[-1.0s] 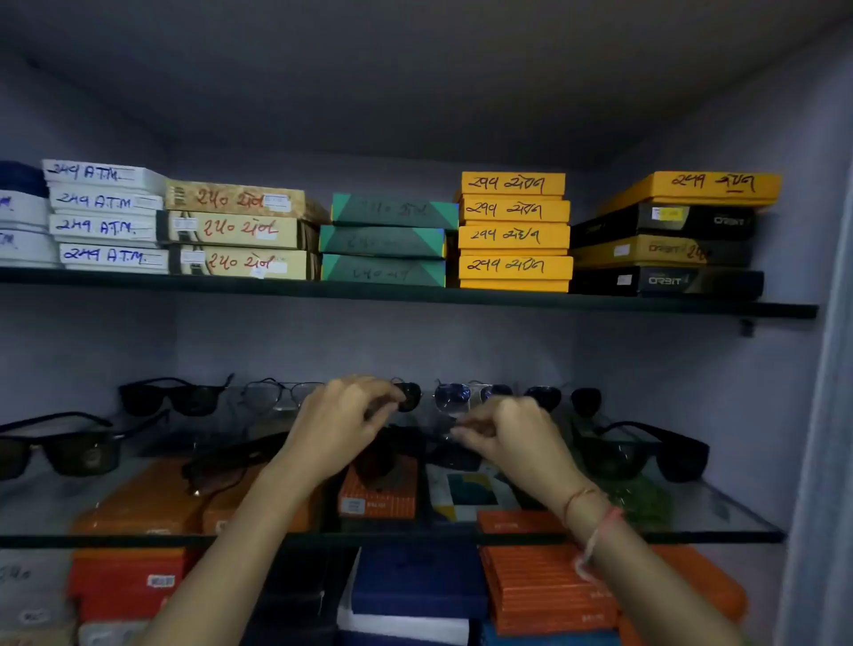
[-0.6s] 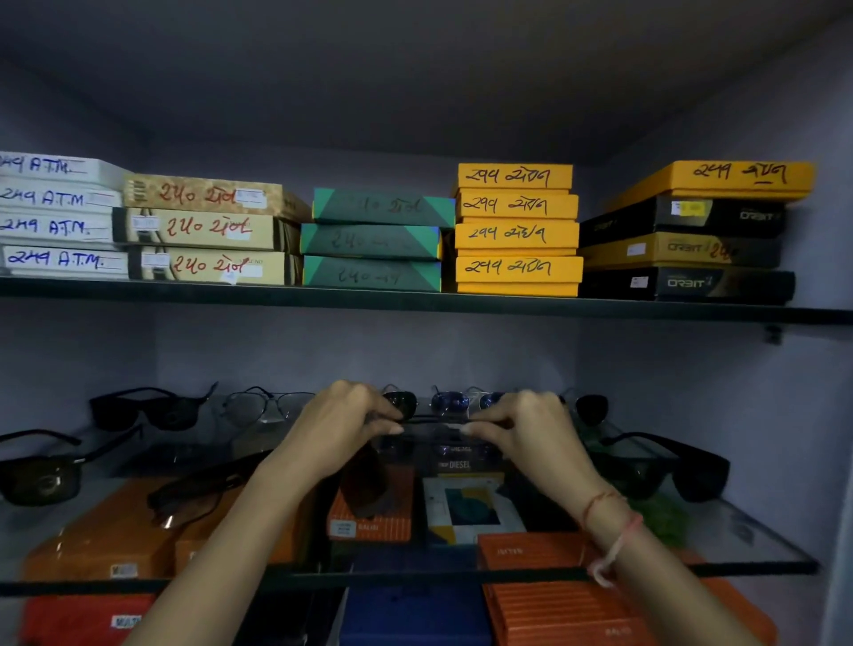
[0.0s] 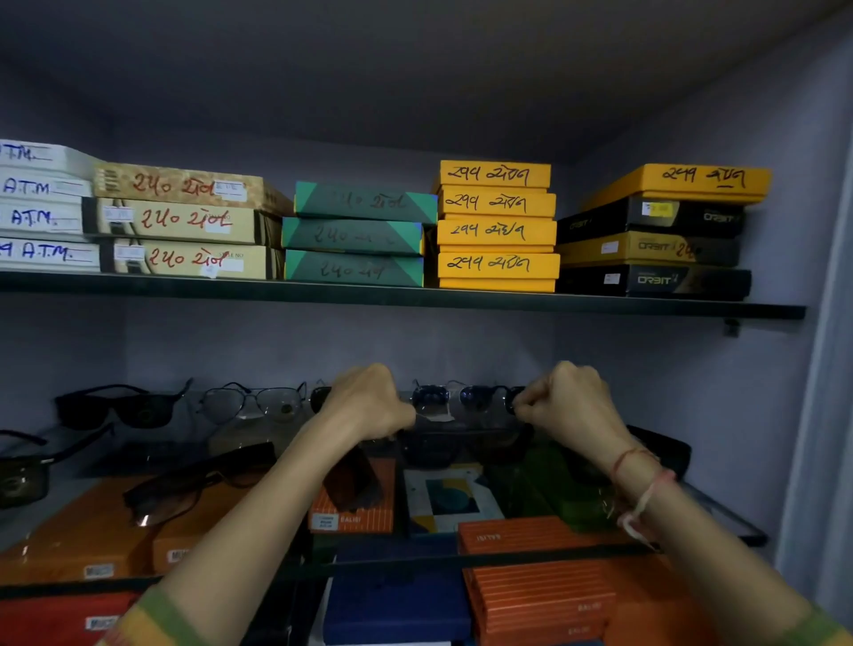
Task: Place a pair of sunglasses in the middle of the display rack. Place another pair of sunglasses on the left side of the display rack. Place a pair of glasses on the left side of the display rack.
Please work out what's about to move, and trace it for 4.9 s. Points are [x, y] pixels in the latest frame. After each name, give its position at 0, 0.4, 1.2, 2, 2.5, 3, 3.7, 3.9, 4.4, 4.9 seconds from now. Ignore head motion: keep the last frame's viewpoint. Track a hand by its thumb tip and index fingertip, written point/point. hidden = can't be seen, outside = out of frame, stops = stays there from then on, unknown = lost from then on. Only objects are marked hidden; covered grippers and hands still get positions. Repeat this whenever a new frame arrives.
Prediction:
black sunglasses with dark lenses: [460, 442] [480, 458] [466, 456] stops
brown-tinted large sunglasses: [353, 480] [353, 480] [331, 469] [266, 448] [324, 453] [335, 462] stops
dark flat-top sunglasses with brown lenses: [200, 482] [200, 482] [200, 482] [200, 482] [200, 482] [200, 482] [175, 451] [193, 438] [202, 429] [198, 457]
left hand: [403, 418]/[389, 432] [427, 425]/[419, 435] [255, 467]/[248, 437] [248, 430]/[243, 429] [278, 420]/[266, 429] [271, 428]/[245, 430] [156, 472]/[142, 453] [155, 451]/[147, 434] [133, 403]/[120, 412] [116, 432]/[89, 441]
right hand: [519, 407]/[514, 403] [539, 425]/[535, 433] [325, 479]/[366, 467] [282, 417]/[302, 414] [376, 406]/[377, 399] [398, 420]/[397, 432] [250, 406]/[254, 407] [206, 412]/[225, 414] [217, 393]/[232, 399] [229, 424]/[253, 422]

